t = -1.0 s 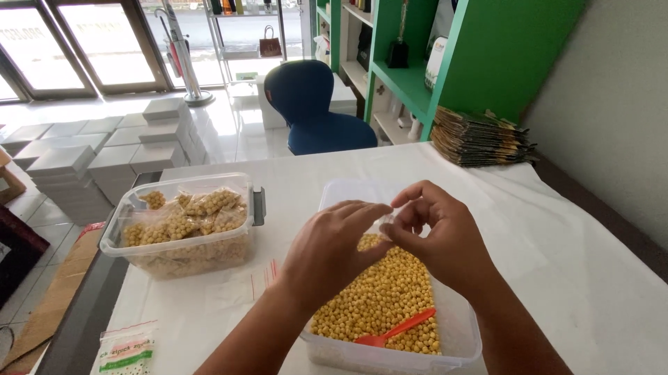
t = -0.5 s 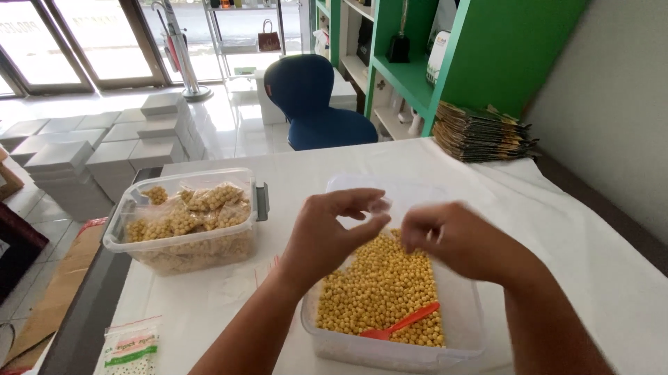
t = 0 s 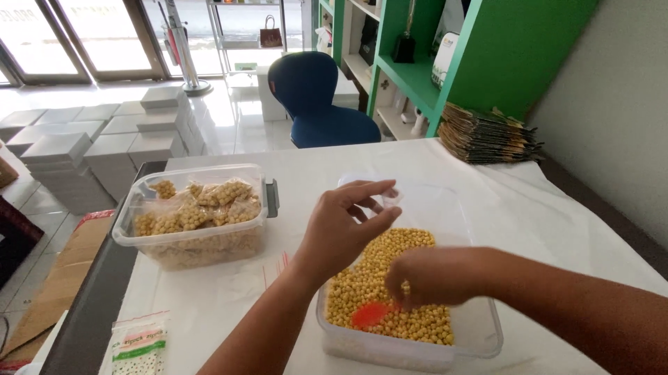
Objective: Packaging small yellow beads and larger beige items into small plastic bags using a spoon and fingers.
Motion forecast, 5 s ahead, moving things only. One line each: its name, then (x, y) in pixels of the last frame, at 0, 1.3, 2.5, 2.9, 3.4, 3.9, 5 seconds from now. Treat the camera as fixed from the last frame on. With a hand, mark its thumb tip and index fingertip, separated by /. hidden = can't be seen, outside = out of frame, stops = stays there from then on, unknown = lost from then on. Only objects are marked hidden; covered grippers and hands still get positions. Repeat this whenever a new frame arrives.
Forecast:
red plastic spoon: (388, 306) (469, 219) (443, 223) (460, 208) (402, 317) (442, 268) (421, 268)
small clear plastic bag: (389, 200) (384, 233) (393, 237) (386, 234) (374, 202) (389, 210) (378, 209)
left hand: (397, 209)/(396, 179) (409, 248)/(411, 191) (411, 258)/(418, 197) (406, 241)/(406, 187) (368, 190)/(362, 149) (400, 225)/(388, 162) (380, 203)/(362, 152)
right hand: (407, 311)/(403, 314) (483, 217)/(481, 224) (447, 219)/(471, 234) (470, 216)/(489, 221) (411, 307)/(407, 312) (450, 254)/(448, 262) (427, 258)/(430, 267)

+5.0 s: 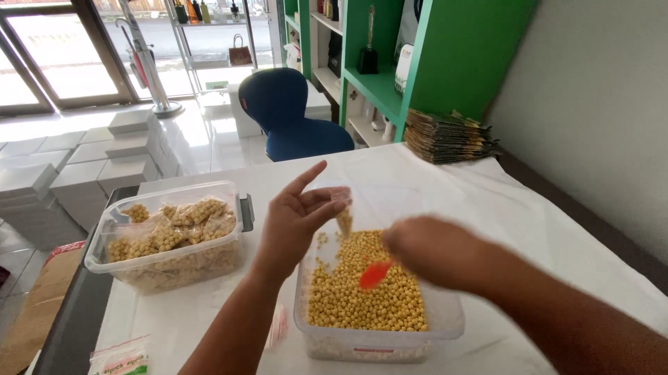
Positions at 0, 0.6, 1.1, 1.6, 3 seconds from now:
red plastic spoon: (388, 265) (383, 284) (416, 208) (404, 210) (368, 304)
small clear plastic bag: (343, 214) (351, 222) (348, 231) (348, 233) (357, 227)
left hand: (343, 207)/(325, 162) (362, 231)/(347, 174) (367, 243)/(362, 189) (362, 241)/(366, 192) (353, 217)/(354, 210)
right hand: (395, 255)/(399, 264) (392, 274)/(392, 279) (426, 207)/(428, 215) (415, 206)/(412, 210) (366, 214)/(370, 221)

